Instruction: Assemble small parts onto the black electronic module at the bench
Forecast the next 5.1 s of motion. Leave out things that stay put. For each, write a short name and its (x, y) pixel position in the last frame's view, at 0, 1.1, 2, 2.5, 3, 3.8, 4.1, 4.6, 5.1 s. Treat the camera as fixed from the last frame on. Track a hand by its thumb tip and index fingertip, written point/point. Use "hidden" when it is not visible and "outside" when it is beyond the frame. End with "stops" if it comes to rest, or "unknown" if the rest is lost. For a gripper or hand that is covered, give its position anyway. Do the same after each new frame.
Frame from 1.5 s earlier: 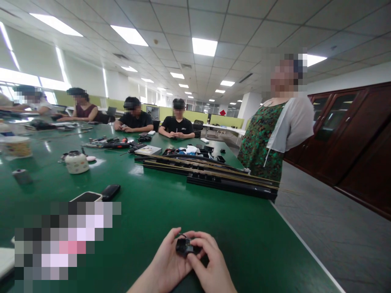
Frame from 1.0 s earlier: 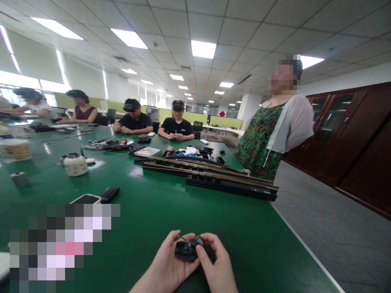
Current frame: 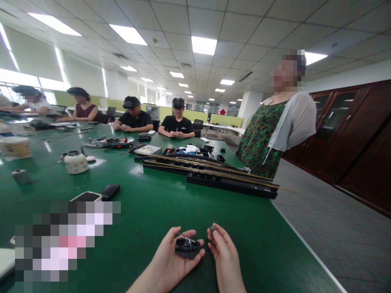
small gray-green component: (212, 229) (205, 230) hidden hidden (189, 249) (188, 244) (189, 242) (190, 242) (191, 246)
right hand: (215, 230)/(214, 225) (207, 234)/(207, 227) (193, 257)/(186, 246) (193, 258)/(186, 247) (193, 259)/(187, 246) (195, 255)/(192, 234) (196, 253)/(193, 233) (196, 249)/(192, 236) (195, 254)/(190, 243)

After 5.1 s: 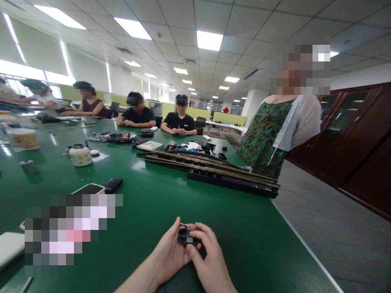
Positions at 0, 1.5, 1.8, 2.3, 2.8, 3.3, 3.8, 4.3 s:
small gray-green component: (190, 239) (198, 233) (201, 229) (208, 223) (211, 222) (212, 221) (210, 221) (199, 233)
right hand: (193, 247)/(189, 236) (197, 237)/(197, 229) (200, 233)/(201, 226) (207, 227)/(210, 222) (212, 224)/(213, 219) (215, 223)/(214, 219) (213, 224)/(212, 218) (199, 238)/(198, 229)

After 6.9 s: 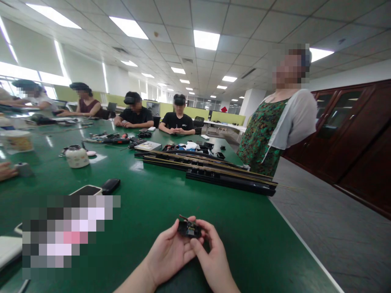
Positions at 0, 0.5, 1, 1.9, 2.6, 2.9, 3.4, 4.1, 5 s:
black electronic module: (189, 229) (189, 227) (189, 228) (189, 229) (188, 232) (187, 233) (188, 235) stops
small gray-green component: (191, 231) (191, 230) (192, 229) (193, 232) (191, 235) (190, 236) (191, 236) (206, 223) (214, 221)
left hand: (181, 220)/(195, 219) (181, 221)/(193, 221) (182, 222)/(194, 219) (183, 223)/(192, 219) (183, 221)/(193, 222) (182, 220)/(192, 222) (183, 220)/(191, 225) (183, 221)/(191, 227) (183, 220)/(194, 225)
right hand: (195, 241)/(197, 223) (197, 237)/(196, 221) (196, 238)/(194, 227) (196, 239)/(194, 230) (193, 243)/(191, 233) (193, 244)/(190, 235) (194, 243)/(192, 234) (204, 229)/(208, 221) (216, 223)/(215, 219)

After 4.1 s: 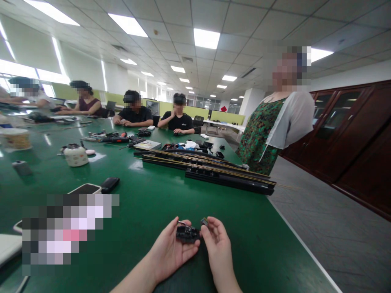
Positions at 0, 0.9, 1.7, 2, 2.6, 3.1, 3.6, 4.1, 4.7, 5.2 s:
small gray-green component: (205, 221) (212, 220) (208, 219) (198, 224) (188, 238) (187, 239) (186, 236) (185, 233) (186, 229) (188, 228)
left hand: (182, 219)/(190, 225) (182, 219)/(193, 224) (182, 218)/(193, 224) (182, 219)/(192, 224) (183, 220)/(190, 223) (182, 219)/(189, 223) (180, 217)/(188, 224) (180, 216)/(193, 224) (180, 217)/(193, 218) (181, 220)/(194, 214)
right hand: (203, 227)/(206, 220) (214, 222)/(214, 217) (210, 221)/(210, 217) (199, 228)/(199, 222) (191, 244)/(185, 236) (192, 245)/(185, 238) (192, 245)/(189, 225) (193, 242)/(191, 224) (195, 240)/(195, 222) (196, 238)/(197, 221)

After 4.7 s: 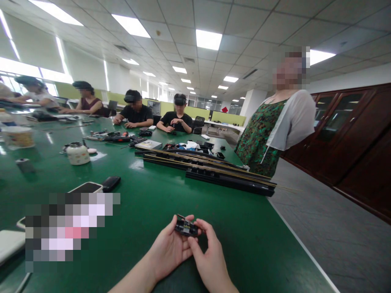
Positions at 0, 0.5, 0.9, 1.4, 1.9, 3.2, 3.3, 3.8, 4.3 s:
right hand: (195, 240)/(196, 222) (196, 237)/(197, 221) (197, 237)/(200, 220) (197, 236)/(200, 220) (197, 236)/(200, 220) (196, 236)/(198, 221) (196, 237)/(198, 221) (196, 237)/(197, 222) (193, 241)/(190, 232)

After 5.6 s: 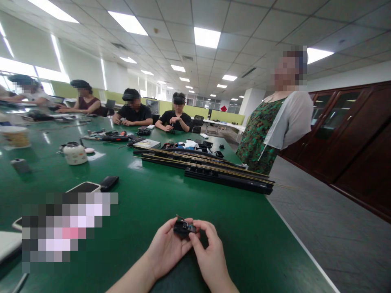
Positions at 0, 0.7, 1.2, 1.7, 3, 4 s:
small gray-green component: (191, 229) (201, 220) (203, 221) (204, 220) hidden (187, 230)
right hand: (194, 235)/(192, 228) (202, 224)/(204, 217) (205, 222)/(206, 217) (208, 220)/(208, 217) (189, 239)/(184, 233) (193, 239)/(191, 224)

